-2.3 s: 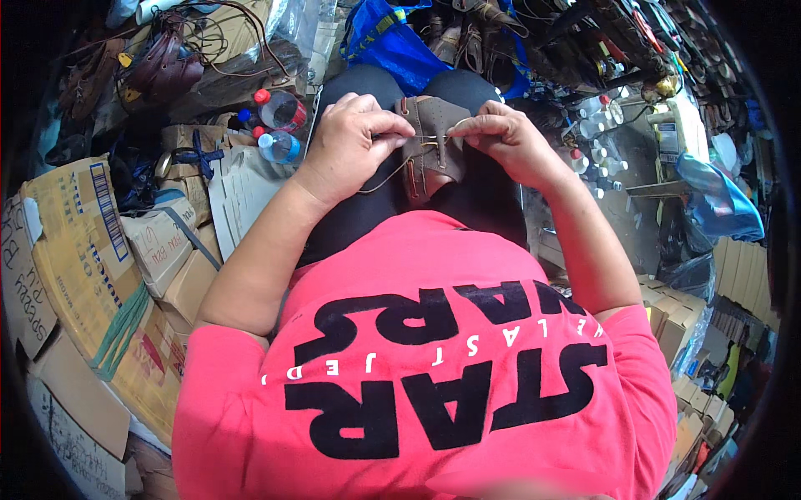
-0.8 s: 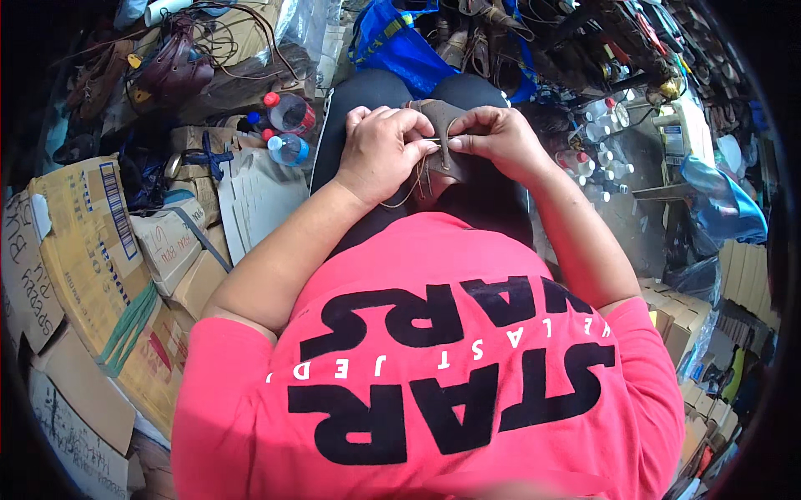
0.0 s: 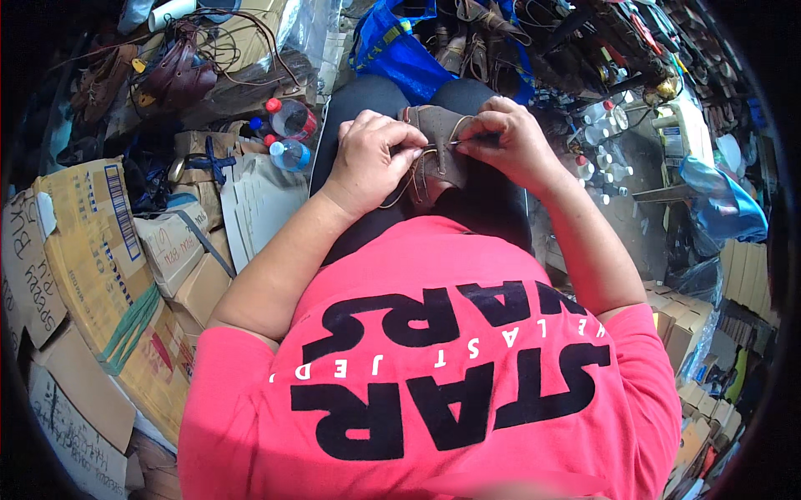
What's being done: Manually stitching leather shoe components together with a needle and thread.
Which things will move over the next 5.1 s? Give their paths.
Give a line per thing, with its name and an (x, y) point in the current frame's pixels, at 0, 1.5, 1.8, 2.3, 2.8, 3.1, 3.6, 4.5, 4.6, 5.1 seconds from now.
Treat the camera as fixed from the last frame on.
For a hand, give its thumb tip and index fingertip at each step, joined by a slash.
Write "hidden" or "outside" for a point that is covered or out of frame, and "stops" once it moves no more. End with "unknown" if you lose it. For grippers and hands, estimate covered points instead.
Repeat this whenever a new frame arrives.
brown leather shoe upper: (437, 154) (437, 154) (437, 154) (437, 154) (440, 169) (452, 165) (448, 165) (444, 165) (444, 164) (437, 165)
tan stitching thread: (414, 172) (409, 132) (432, 145) (442, 145) (449, 166) (469, 166) (456, 159) (471, 160) (470, 158) (440, 154)
metal sewing needle: (454, 142) hidden hidden (507, 107) (498, 114) (492, 119) (471, 155) (464, 150) (465, 149) (451, 153)
left hand: (415, 154)/(417, 144) (345, 82)/(360, 85) (348, 144)/(335, 136) (354, 133)/(352, 107) (442, 151)/(449, 121) (433, 146)/(440, 122) (436, 147)/(438, 120) (437, 144)/(435, 116) (437, 144)/(434, 116) (429, 142)/(434, 110)
right hand: (465, 150)/(468, 139) (529, 70)/(513, 76) (497, 138)/(523, 149) (500, 127)/(497, 114) (470, 151)/(463, 126) (505, 138)/(484, 115) (487, 166)/(482, 155) (481, 157)/(469, 149) (481, 154)/(469, 147) (463, 157)/(460, 147)

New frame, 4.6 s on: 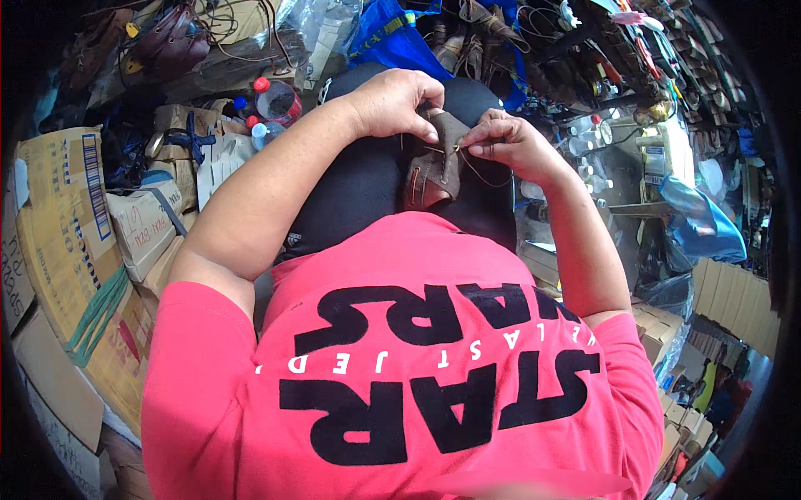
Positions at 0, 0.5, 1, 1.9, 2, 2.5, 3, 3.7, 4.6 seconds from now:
tan stitching thread: (461, 156) (432, 150) (425, 148) (457, 157) (456, 156) (455, 155) (431, 149) (446, 148) (455, 153)
metal sewing needle: (457, 147) (443, 150) (444, 144) (442, 146) stops
left hand: (428, 139)/(429, 111) (421, 137)/(429, 105) (390, 135)/(406, 125) (403, 159)/(417, 149) (397, 162)/(413, 150) (404, 146)/(418, 143) (400, 163)/(407, 151) (382, 152)/(400, 141) (403, 150)/(416, 143)
right hand: (472, 154)/(461, 145) (454, 154)/(452, 144) (466, 157)/(456, 147) (461, 151)/(449, 144) (462, 152)/(448, 143) (462, 153)/(444, 140) (452, 162)/(440, 145) (457, 145)/(444, 140) (459, 152)/(442, 137)

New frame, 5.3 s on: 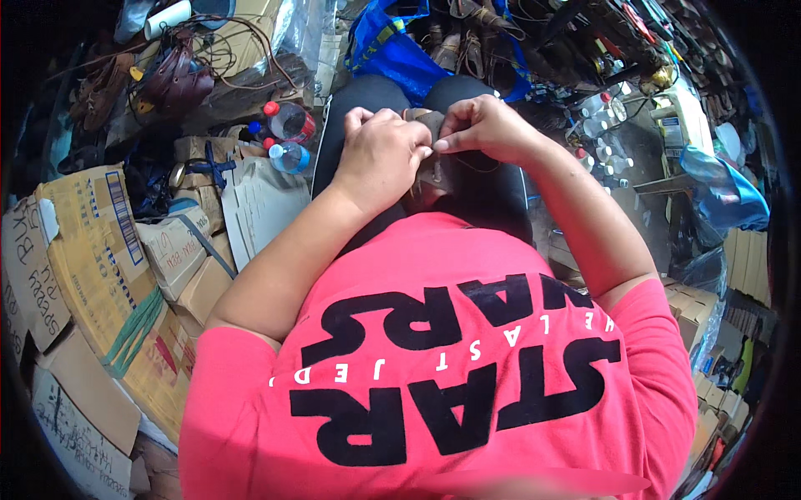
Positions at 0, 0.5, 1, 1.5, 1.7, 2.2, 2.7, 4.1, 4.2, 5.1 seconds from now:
tan stitching thread: (463, 162) (448, 147) (433, 148) (431, 148) (437, 144) (443, 146) (438, 145) (428, 147) stops
metal sewing needle: (434, 149) hidden hidden hidden hidden (481, 140) (456, 137) (446, 140) stops
left hand: (422, 150)/(420, 142) (403, 153)/(405, 150) (328, 167)/(333, 163) (383, 136)/(363, 135) (359, 152)/(335, 149) (407, 126)/(417, 88) (423, 140)/(428, 113) (403, 145)/(414, 135) (404, 146)/(414, 136) (410, 153)/(425, 143)
right hand: (440, 147)/(447, 139) (459, 142)/(465, 134) (504, 137)/(509, 134) (488, 122)/(505, 132) (524, 151)/(549, 156) (511, 149)/(490, 136) (474, 141)/(470, 134) (466, 134)/(453, 135) (465, 133)/(453, 135) (469, 141)/(453, 136)

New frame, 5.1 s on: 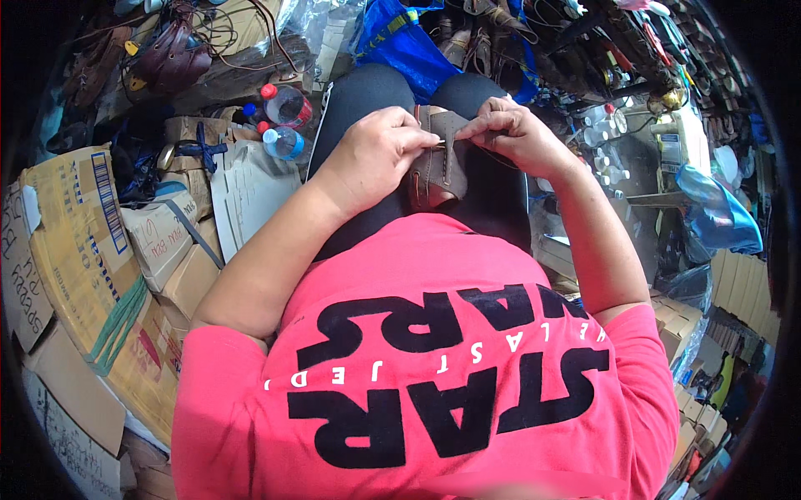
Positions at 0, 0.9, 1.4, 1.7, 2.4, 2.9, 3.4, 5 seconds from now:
tan stitching thread: (436, 147) (427, 148) (428, 146) (431, 145) (454, 138) (463, 137) (480, 144) (449, 128)
metal sewing needle: (439, 142) (426, 141) (423, 139) (429, 140) (431, 141) (438, 141) (439, 142) (447, 139)
metal sewing needle: (453, 139) (448, 138) (450, 138) (452, 135) (469, 145) hidden hidden (428, 142)
left hand: (416, 150)/(433, 142) (397, 153)/(404, 139) (403, 137)/(409, 135) (411, 137)/(417, 134) (407, 143)/(418, 138) (416, 143)/(426, 138) (424, 141)/(430, 138) (420, 146)/(413, 140)
right hand: (476, 143)/(461, 136) (473, 147)/(456, 136) (473, 145)/(456, 135) (472, 144)/(457, 130) (478, 152)/(485, 136) (487, 101)/(482, 92) (548, 153)/(540, 126) (449, 149)/(448, 140)

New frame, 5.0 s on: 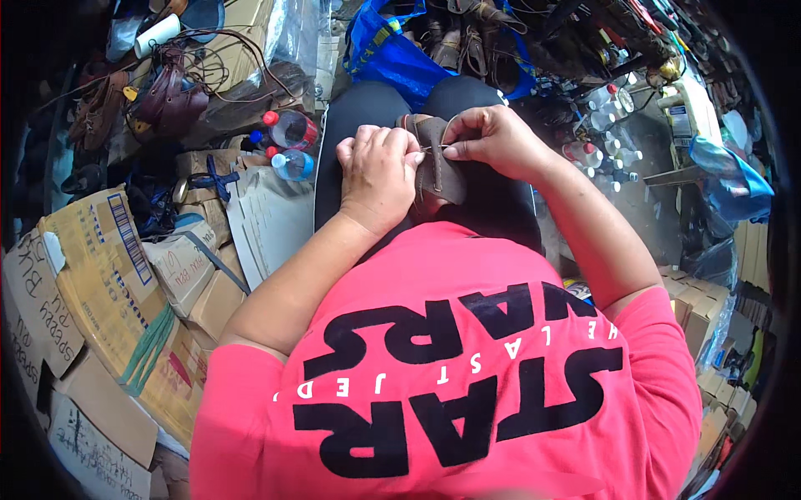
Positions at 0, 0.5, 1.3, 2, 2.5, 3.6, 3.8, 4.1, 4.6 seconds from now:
brown leather shoe upper: (437, 165) (432, 167) (433, 167) (437, 164) (437, 164) (450, 179) stops
tan stitching thread: (443, 135) (427, 150) (428, 151) (415, 148) (438, 148) (467, 169) (477, 166) (465, 166) (467, 166)
metal sewing needle: (443, 146) (447, 145) hidden hidden hidden hidden hidden (480, 170) (480, 158)
left hand: (417, 156)/(409, 152) (405, 161)/(399, 157) (403, 157)/(402, 149) (288, 156)/(288, 156) (361, 154)/(337, 154) (453, 155)/(456, 130) (445, 153)/(449, 129) stops
right hand: (446, 155)/(444, 146) (453, 145)/(460, 144) (471, 142)/(459, 138) (534, 107)/(533, 111) (512, 148)/(535, 150) (464, 158)/(465, 135) (488, 148)/(472, 123) (502, 172)/(492, 162) (495, 163)/(488, 154)

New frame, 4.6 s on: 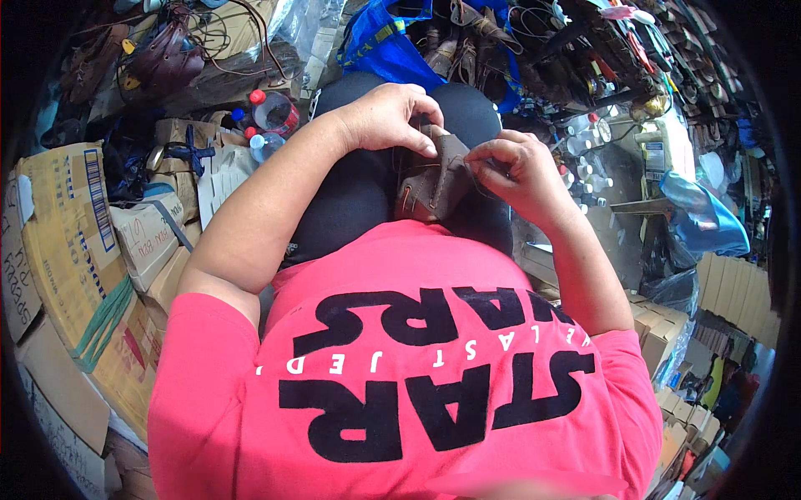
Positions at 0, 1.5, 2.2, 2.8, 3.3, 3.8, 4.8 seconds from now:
tan stitching thread: (451, 167) (448, 162) (445, 163) (441, 162) (433, 183) (434, 185) (431, 151)
metal sewing needle: (464, 161) (439, 153) (438, 153) (440, 152) (420, 151) hidden hidden
left hand: (428, 156)/(435, 131) (402, 159)/(404, 150) (390, 159)/(412, 150) (392, 156)/(407, 150) (412, 155)/(408, 146) (404, 152)/(414, 147) (365, 147)/(340, 142)
right hand: (478, 168)/(473, 159) (459, 155)/(445, 151) (460, 161)/(444, 151) (455, 165)/(442, 148) (434, 156)/(441, 152) (443, 155)/(444, 150) (495, 165)/(516, 166)

